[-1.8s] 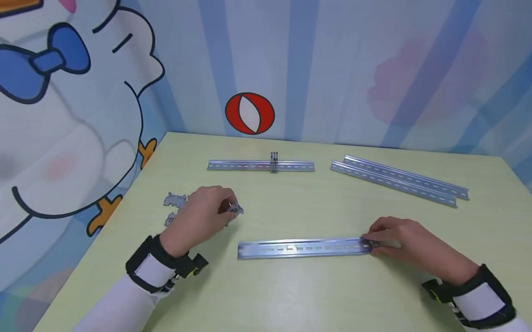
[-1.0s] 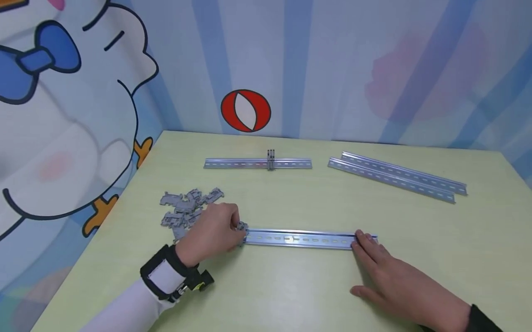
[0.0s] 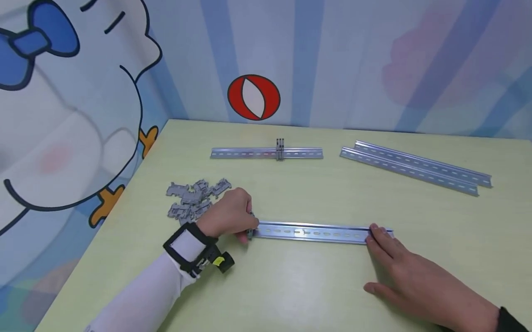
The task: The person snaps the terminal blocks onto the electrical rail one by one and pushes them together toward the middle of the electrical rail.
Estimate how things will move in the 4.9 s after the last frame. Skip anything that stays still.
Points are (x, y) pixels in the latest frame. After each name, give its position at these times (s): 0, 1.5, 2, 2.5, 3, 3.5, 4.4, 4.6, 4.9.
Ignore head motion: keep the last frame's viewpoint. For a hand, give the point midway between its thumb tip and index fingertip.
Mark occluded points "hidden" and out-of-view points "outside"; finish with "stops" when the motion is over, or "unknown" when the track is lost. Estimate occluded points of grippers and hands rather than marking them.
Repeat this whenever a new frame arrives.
gray terminal block: (252, 225) (277, 230) (304, 229) (331, 231) stops
left hand: (251, 218) (279, 219) (307, 218) (331, 221) (336, 221) (306, 193) (223, 179) (224, 183) (226, 185)

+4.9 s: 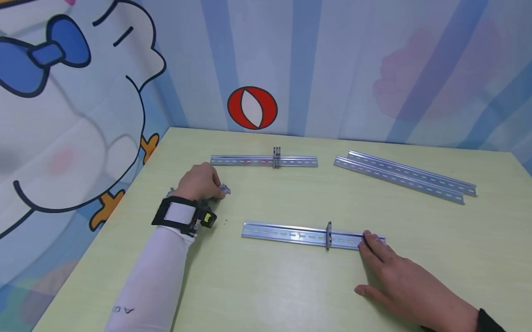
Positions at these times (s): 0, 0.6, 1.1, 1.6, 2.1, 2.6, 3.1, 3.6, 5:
gray terminal block: (224, 190) (233, 189) (235, 193) (232, 195) (237, 218) (247, 228) (249, 226) (250, 230) (276, 232)
left hand: (224, 190) (235, 187) (236, 191) (238, 192) (242, 212) (246, 219) (248, 218) (251, 219) (276, 226)

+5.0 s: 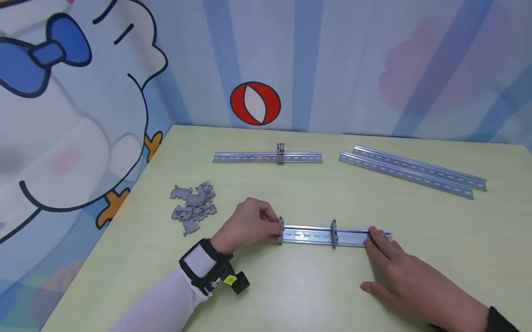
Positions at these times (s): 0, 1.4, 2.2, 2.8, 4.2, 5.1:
gray terminal block: (280, 230) (331, 234) stops
gray terminal block: hidden hidden hidden (194, 198) (246, 228) (253, 226)
left hand: (281, 223) (327, 227) (211, 191) (206, 197) (248, 223) (253, 217)

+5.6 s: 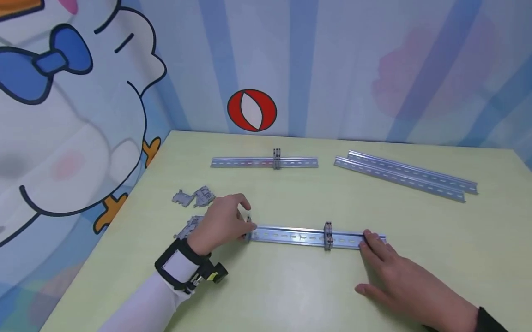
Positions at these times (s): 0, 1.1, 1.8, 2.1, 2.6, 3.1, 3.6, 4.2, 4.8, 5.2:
slotted metal rail: (314, 237) (314, 237) (314, 237) (314, 237) (314, 237) (315, 237) (314, 227) (324, 193) stops
gray terminal block: (331, 235) (331, 235) (331, 235) (331, 235) (331, 235) (331, 235) (332, 225) (340, 190) stops
gray terminal block: (327, 235) (327, 235) (327, 235) (327, 235) (327, 235) (327, 235) (328, 225) (337, 190) stops
gray terminal block: (249, 228) (268, 228) (310, 232) (320, 234) (325, 233) (324, 235) (324, 225) (333, 190) stops
left hand: (254, 218) (267, 225) (307, 229) (316, 230) (320, 233) (292, 230) (258, 221) (271, 190) (289, 185) (326, 155)
right hand: (351, 257) (351, 257) (351, 257) (350, 257) (351, 258) (351, 256) (351, 241) (356, 208) (359, 201) (421, 173)

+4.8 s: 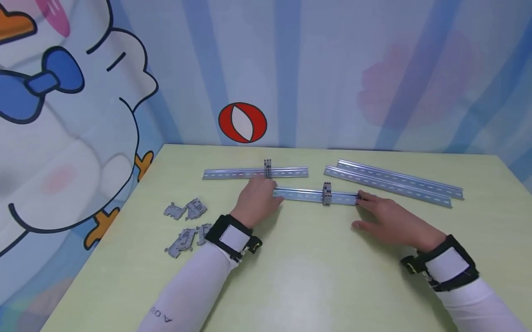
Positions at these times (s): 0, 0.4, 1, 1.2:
left hand: (280, 194) (315, 163) (327, 162) unknown
right hand: (348, 208) (406, 179) (439, 199) unknown

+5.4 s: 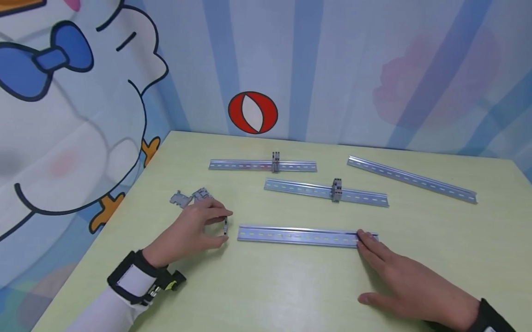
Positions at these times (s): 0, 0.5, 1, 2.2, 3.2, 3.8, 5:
gray terminal block: (225, 226) (241, 230) (241, 230) (300, 232) (330, 233) stops
left hand: (233, 223) (246, 226) (246, 226) (301, 229) (329, 228) (249, 206) (202, 219)

